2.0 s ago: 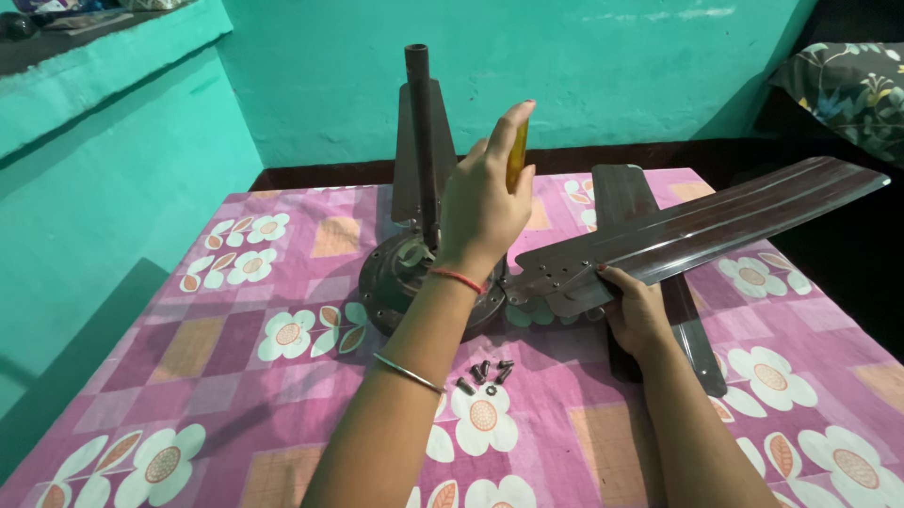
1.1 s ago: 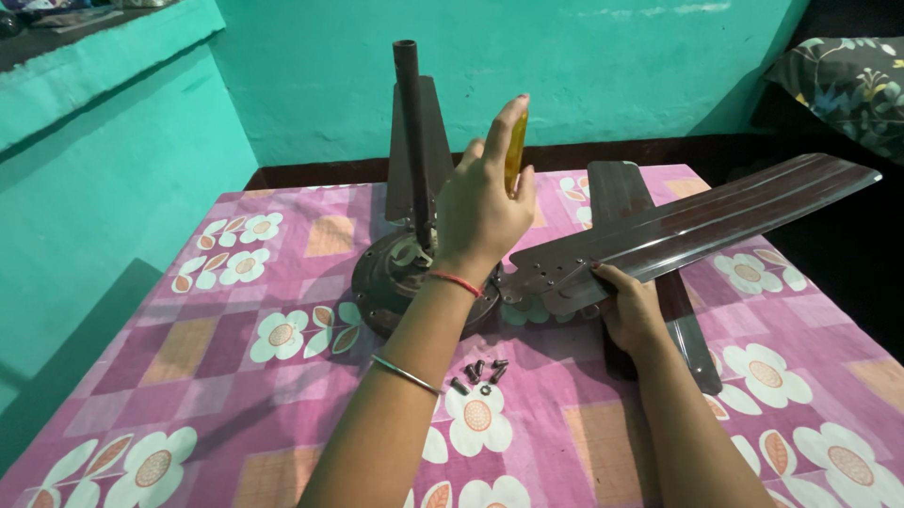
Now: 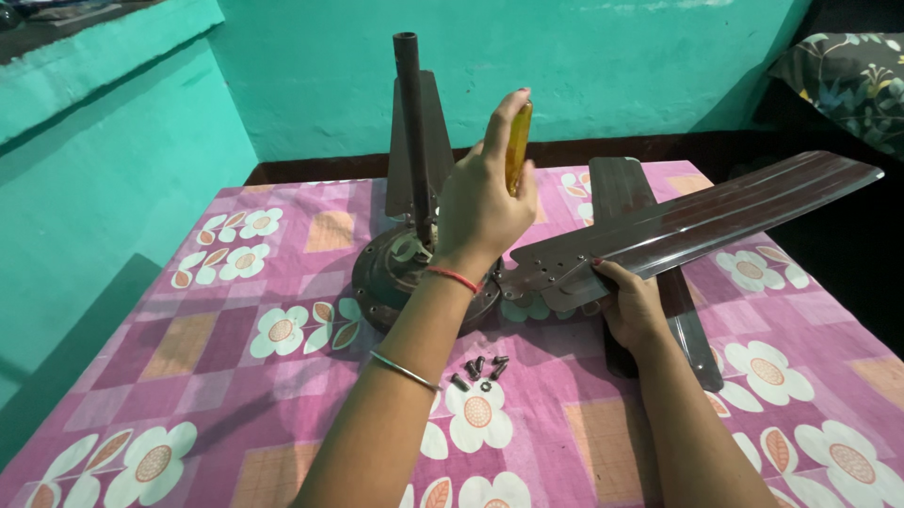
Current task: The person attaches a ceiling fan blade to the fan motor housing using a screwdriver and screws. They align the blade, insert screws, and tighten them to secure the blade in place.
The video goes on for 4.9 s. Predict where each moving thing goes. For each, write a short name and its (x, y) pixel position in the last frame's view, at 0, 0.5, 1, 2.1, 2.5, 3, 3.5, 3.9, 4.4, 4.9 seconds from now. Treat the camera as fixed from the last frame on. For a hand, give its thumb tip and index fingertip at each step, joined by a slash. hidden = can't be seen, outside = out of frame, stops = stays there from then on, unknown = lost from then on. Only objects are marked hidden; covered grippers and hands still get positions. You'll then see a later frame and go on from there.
yellow-handled screwdriver: (514, 161) (510, 161) (510, 163) (517, 160) (533, 161) (522, 158) (515, 156) (514, 161) (513, 159) (494, 157)
left hand: (535, 163)/(520, 88) (532, 160)/(517, 85) (534, 162)/(517, 90) (522, 163)/(523, 85) (540, 165)/(538, 86) (537, 156)/(527, 83) (524, 165)/(515, 87) (523, 167)/(512, 85) (529, 163)/(514, 88) (507, 155)/(492, 137)

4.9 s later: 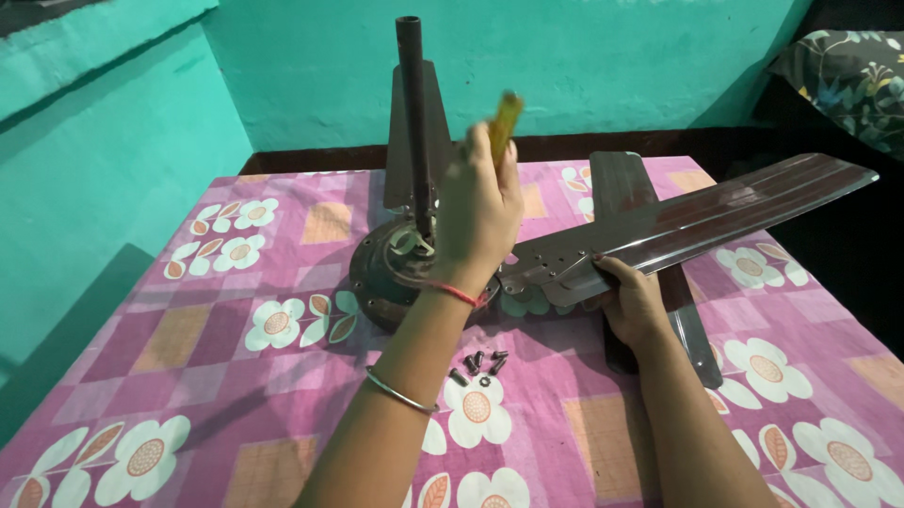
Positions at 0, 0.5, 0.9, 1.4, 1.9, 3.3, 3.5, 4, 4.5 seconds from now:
yellow-handled screwdriver: (497, 150) (506, 243) (511, 248) (523, 316) (519, 301) (557, 379) (552, 393) (512, 400) (512, 400)
dark brown fan blade: (698, 222) (701, 223) (699, 223) (703, 226) (708, 224) (648, 259) (644, 257) (641, 265) (641, 265)
left hand: (510, 148)/(496, 130) (511, 257)/(501, 248) (516, 257)/(508, 251) (522, 347)/(517, 318) (521, 323)/(514, 314) (548, 394)/(540, 370) (545, 413)/(538, 368) (390, 224)/(379, 234) (364, 277)/(371, 263)
right hand: (600, 257)/(603, 250) (602, 258)/(605, 251) (602, 258)/(605, 249) (608, 258)/(611, 252) (627, 260)/(625, 252) (657, 260)/(663, 244) (602, 261)/(600, 249) (509, 270)/(495, 279) (507, 276)/(493, 282)

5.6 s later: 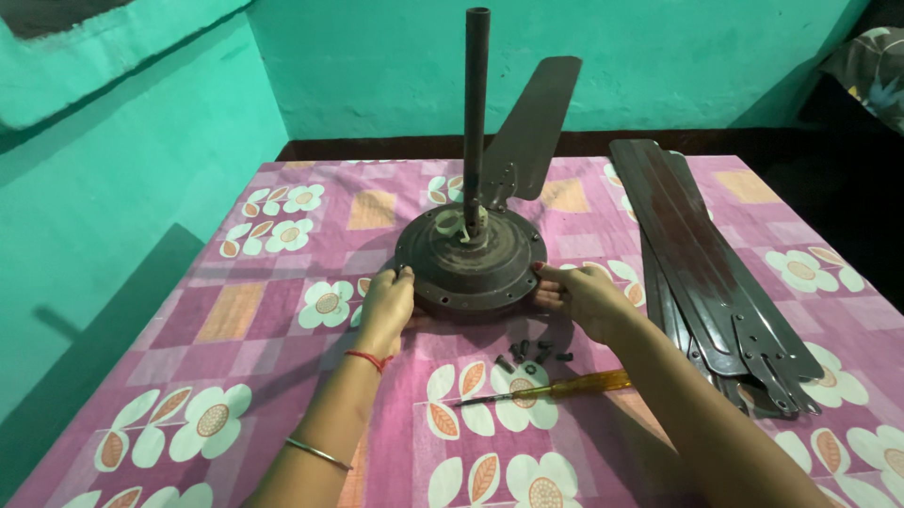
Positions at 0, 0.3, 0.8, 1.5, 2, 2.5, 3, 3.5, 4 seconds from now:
yellow-handled screwdriver: (554, 389) (554, 389) (554, 389) (554, 389) (554, 389) (554, 389) (554, 389) (580, 389) (519, 304)
left hand: (408, 267)/(418, 280) (406, 268)/(418, 282) (406, 270)/(415, 275) (413, 272)/(415, 276) (419, 272)/(400, 261) (415, 276)/(399, 267) (407, 264)/(383, 249) (584, 410)/(574, 388) (511, 325)/(512, 319)
right hand: (544, 268)/(534, 271) (544, 271)/(533, 272) (543, 274)/(531, 276) (530, 272)/(523, 289) (542, 269)/(531, 274) (537, 265)/(529, 272) (533, 277)/(524, 286) (548, 286)/(534, 294) (556, 289)/(541, 301)

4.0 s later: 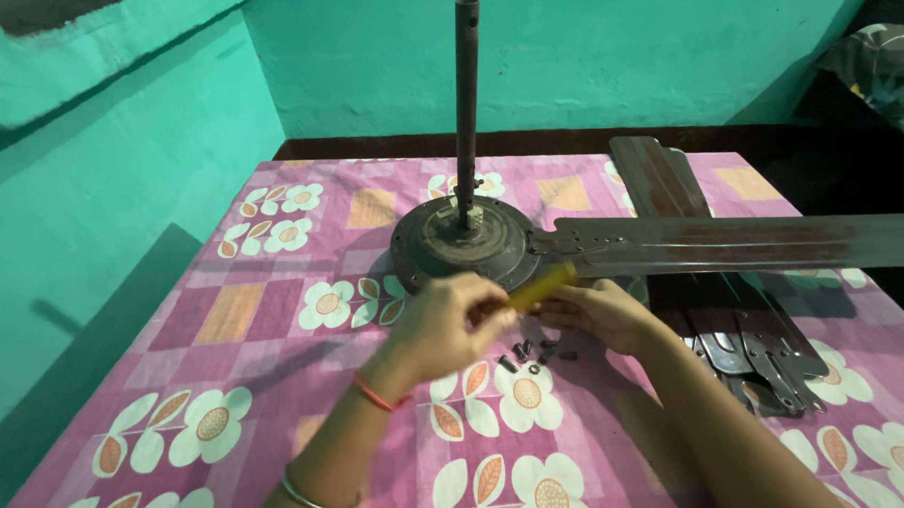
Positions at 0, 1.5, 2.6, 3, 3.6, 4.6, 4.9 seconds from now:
yellow-handled screwdriver: (518, 299) (502, 184) (517, 179) stops
left hand: (511, 320)/(512, 314) (513, 202)/(494, 114) (544, 180)/(528, 101) (539, 168)/(523, 95) (535, 169)/(523, 99) (538, 154)/(532, 86) (543, 160)/(534, 93)
right hand: (556, 285)/(540, 296) (520, 274)/(515, 296) (516, 279)/(512, 293) (519, 282)/(514, 293) (520, 279)/(530, 292) (502, 286)/(506, 274) (502, 286)/(505, 275)

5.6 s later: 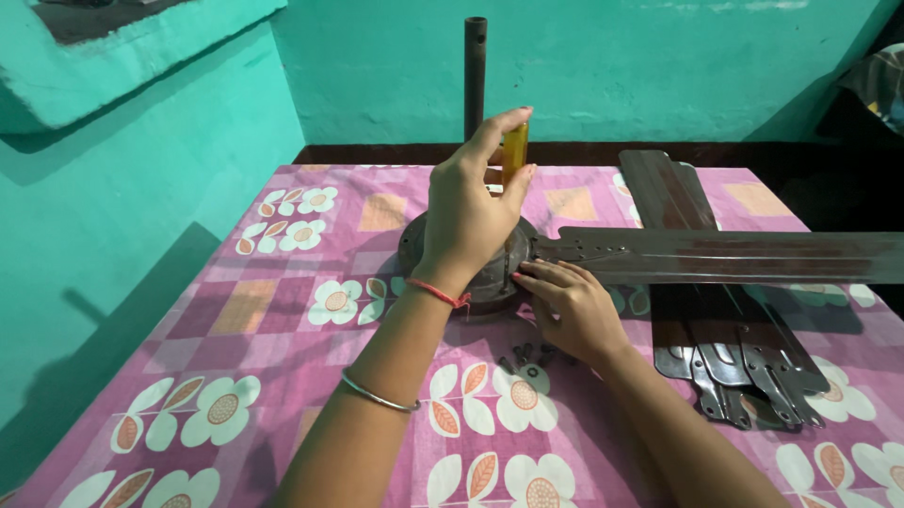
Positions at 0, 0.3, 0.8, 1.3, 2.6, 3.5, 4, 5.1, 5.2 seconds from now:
yellow-handled screwdriver: (513, 176) (515, 178) (519, 177) (522, 172) (511, 170) (527, 180) stops
left hand: (534, 167)/(527, 109) (532, 165)/(527, 101) (539, 165)/(532, 108) (547, 161)/(537, 104) (532, 159)/(526, 98) (547, 166)/(551, 102) (560, 163)/(558, 100) stops

